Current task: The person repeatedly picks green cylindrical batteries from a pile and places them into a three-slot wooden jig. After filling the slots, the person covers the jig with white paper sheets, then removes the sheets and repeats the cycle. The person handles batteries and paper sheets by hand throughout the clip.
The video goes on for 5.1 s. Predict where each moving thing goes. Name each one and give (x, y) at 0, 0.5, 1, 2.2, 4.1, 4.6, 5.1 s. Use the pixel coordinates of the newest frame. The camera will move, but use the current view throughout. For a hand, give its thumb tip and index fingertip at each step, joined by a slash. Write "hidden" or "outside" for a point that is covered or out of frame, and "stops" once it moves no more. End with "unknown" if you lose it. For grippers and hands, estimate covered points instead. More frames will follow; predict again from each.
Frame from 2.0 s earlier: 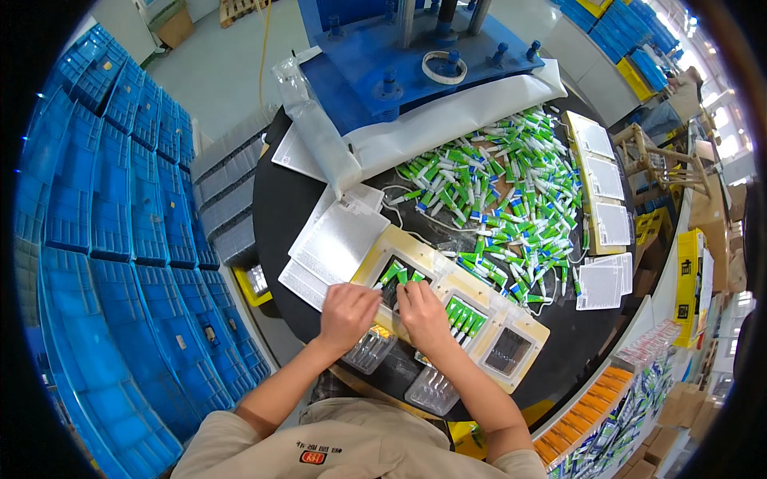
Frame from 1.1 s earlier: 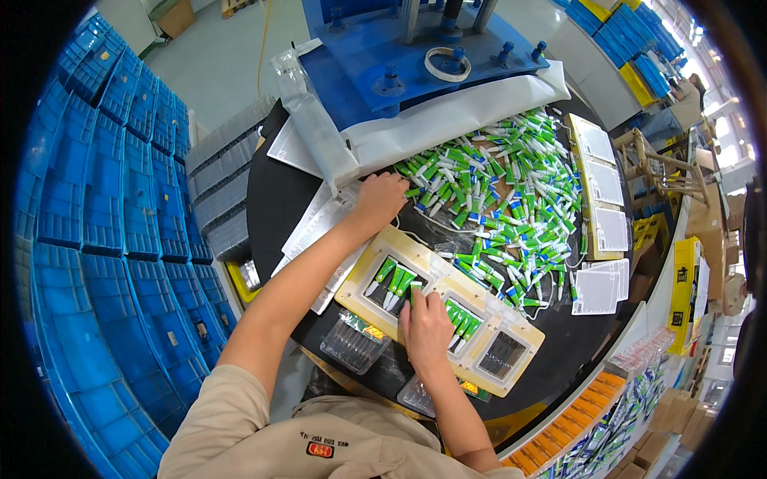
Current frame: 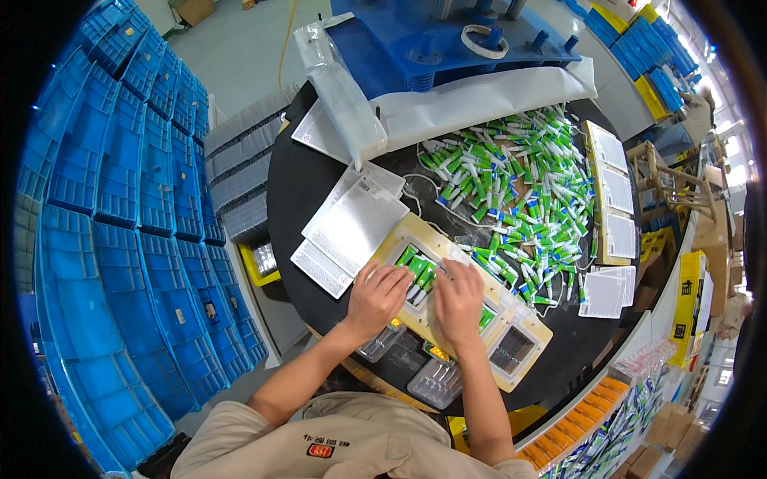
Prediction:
green and white tube: hidden (486, 207) (500, 342) (495, 339) (495, 339) (495, 339) hidden
green and white tube: hidden hidden (475, 243) (511, 350) (511, 350) (511, 350) hidden
left hand: (402, 291)/(409, 275) (440, 220)/(432, 207) (473, 250)/(485, 239) (406, 292)/(416, 265) (491, 281)/(499, 271) (513, 291)/(520, 287) (486, 374)/(507, 353)
right hand: (437, 284)/(439, 271) (475, 207)/(487, 216) (500, 356)/(500, 340) (537, 332)/(538, 321) (526, 296)/(531, 296) (516, 283)/(519, 281) (521, 297)/(520, 292)

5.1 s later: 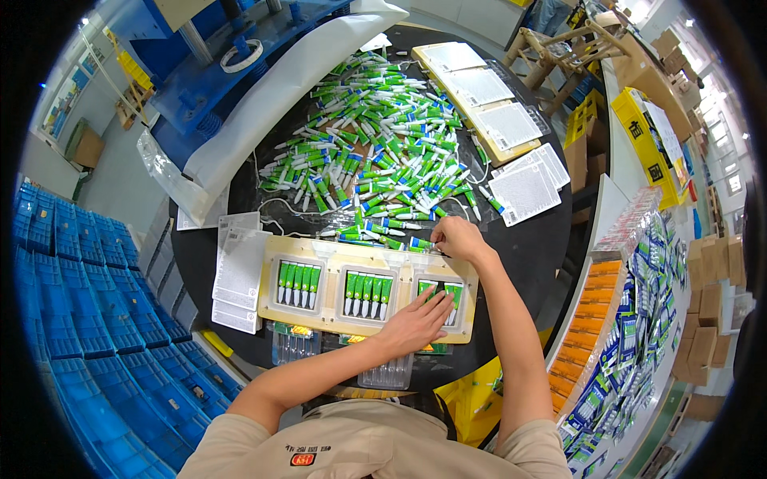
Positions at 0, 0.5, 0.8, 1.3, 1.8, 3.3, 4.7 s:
white backing card: hidden hidden hidden (255, 253) (239, 255) (365, 298) (347, 317)
white backing card: hidden hidden hidden hidden (239, 268) (438, 320) (445, 300)
white backing card: hidden hidden hidden hidden (261, 268) (318, 306) (319, 284)
green and white tube: (422, 244) (450, 302) (445, 299) hidden hidden hidden hidden
left hand: (443, 334)/(450, 304) (414, 339)/(417, 304) (364, 329)/(360, 300) (240, 262)/(235, 264) (224, 290)/(222, 286) (293, 310)/(290, 300) (322, 309)/(318, 272)
right hand: (439, 244)/(436, 240) (452, 324)/(448, 311) (443, 319)/(443, 303) (442, 320)/(439, 310) (338, 314)/(336, 301) (440, 324)/(452, 307) (362, 290)/(370, 257)

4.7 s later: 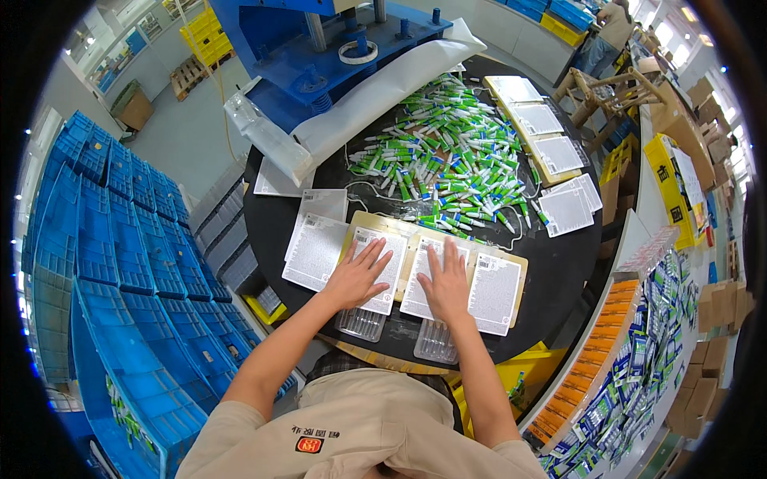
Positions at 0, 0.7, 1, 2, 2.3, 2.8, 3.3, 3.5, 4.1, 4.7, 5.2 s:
three-slot wooden jig: (535, 126) (535, 126) (535, 126) (535, 126) (535, 126) (535, 126) (535, 126) (497, 258) (441, 270) (425, 265) (425, 265)
white backing card: (493, 293) (493, 293) (493, 293) (509, 295) (514, 314) (514, 314) (514, 314) (514, 314) hidden hidden hidden
white backing card: (373, 271) (374, 263) (378, 260) (364, 261) (365, 260) (345, 241) hidden hidden hidden hidden hidden
sealed blister pack with white card: (557, 154) (557, 154) (557, 154) (557, 154) (557, 154) (557, 154) (557, 154) (557, 154) (383, 267) (381, 258) hidden
sealed blister pack with white card: (538, 120) (538, 120) (538, 120) (538, 120) (538, 120) (538, 120) (538, 120) (513, 257) (496, 283) (447, 319) hidden
sealed blister pack with white card: (515, 90) (515, 90) (515, 90) (515, 90) (515, 90) (515, 90) (515, 90) (515, 90) (511, 283) (447, 325) hidden
left hand: (386, 285)/(388, 252) (363, 297)/(382, 268) (380, 301)/(388, 266) (393, 278)/(398, 249) (379, 258)/(382, 235) (274, 322)/(284, 323) (301, 319)/(317, 320) (272, 287)/(287, 285) (388, 324)/(398, 287) (369, 284)/(383, 270) (262, 259)/(264, 255)
right hand: (425, 273)/(438, 245) (524, 321)/(532, 312) (529, 318)/(538, 307) (467, 281)/(484, 259) (530, 275)/(545, 266) (544, 322)/(533, 321) (554, 301)/(558, 281) (507, 304)/(509, 273) (483, 321)/(492, 293) (479, 328)/(461, 312) (578, 341)/(581, 332)

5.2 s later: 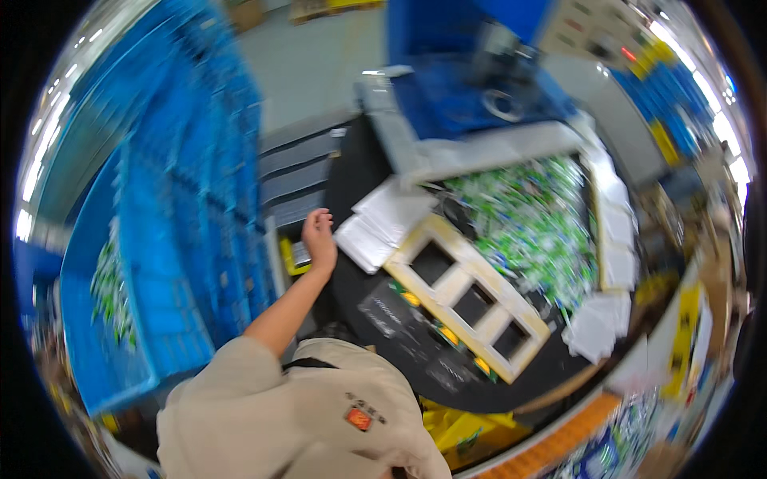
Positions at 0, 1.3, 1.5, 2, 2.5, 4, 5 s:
stack of clear plastic blisters: hidden (333, 238) (337, 235) (310, 240) (365, 335) (403, 380) (386, 313)
stack of clear plastic blisters: hidden hidden hidden hidden hidden (410, 397) (459, 371)
left hand: (326, 216)/(329, 213) (334, 242)/(328, 245) (339, 244)/(331, 243) (313, 246)/(303, 248) (356, 343)/(363, 325) (404, 393)/(413, 355) (377, 310)/(363, 299)
right hand: (550, 425)/(556, 419) (577, 393)/(578, 384) (577, 376)/(578, 370) (555, 350)/(554, 343) (362, 370)/(381, 310) (393, 404)/(416, 381) (438, 387)/(438, 378)

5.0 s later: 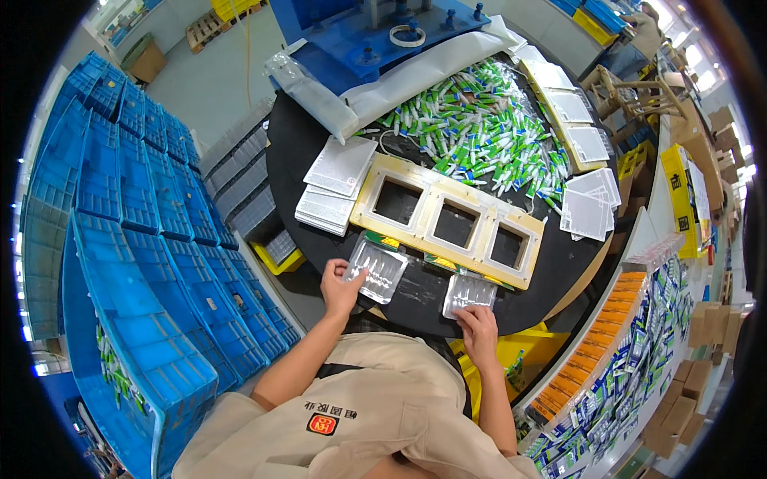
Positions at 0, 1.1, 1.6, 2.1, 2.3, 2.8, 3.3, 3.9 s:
clear plastic blister: hidden hidden (484, 243) (453, 225) stops
clear plastic blister: hidden hidden (490, 246) (489, 236) (514, 239) stops
clear plastic blister: hidden hidden hidden hidden hidden (376, 260) (404, 191) (405, 185)
green and white tube: hidden hidden hidden hidden hidden hidden (478, 167) (457, 209)
left hand: (367, 271)/(349, 267) (370, 294)/(377, 284) (420, 297)/(415, 287) (380, 294)/(379, 281) (372, 300)/(373, 291) (367, 294)/(371, 292) (395, 238)/(403, 229) (428, 181)/(421, 177)
right hand: (458, 323)/(454, 314) (458, 324)/(454, 313) (476, 283)/(477, 277) (483, 246)/(484, 238) (508, 266)/(507, 258) (499, 269)/(504, 260) (469, 164)/(473, 165) (462, 209)/(462, 198)

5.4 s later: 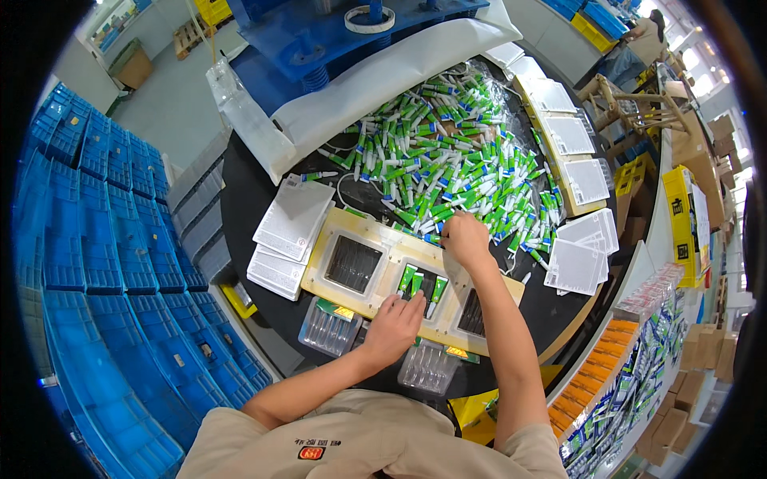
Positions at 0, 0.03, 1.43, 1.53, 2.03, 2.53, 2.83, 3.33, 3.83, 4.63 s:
green and white tube: hidden hidden (415, 215) (381, 242) (345, 255) (343, 254) stops
green and white tube: hidden hidden (455, 227) (459, 258) (428, 296) (428, 296) (428, 296) (428, 296) hidden hidden
green and white tube: hidden hidden hidden hidden hidden (389, 252) (356, 266) (356, 266) (356, 266) hidden
green and white tube: hidden hidden hidden hidden hidden hidden (410, 202) (343, 262) (352, 257) hidden
green and white tube: hidden hidden hidden hidden hidden hidden hidden (442, 216) (369, 269) hidden
left hand: (418, 321)/(420, 298) (418, 320)/(420, 298) (405, 231)/(402, 219) (372, 251)/(369, 236) (341, 283)/(338, 267) (390, 221)/(390, 211) (400, 217)/(401, 212) (345, 267)/(338, 256) (355, 286)/(346, 264) (365, 311)/(366, 276)
right hand: (442, 240)/(448, 238) (443, 238)/(449, 236) (465, 244)/(469, 238) (464, 279)/(464, 269) (458, 275)/(452, 263) (407, 264)/(400, 250) (365, 279)/(379, 252) (431, 225)/(435, 220) (378, 247)/(383, 237) (387, 290)/(371, 273)

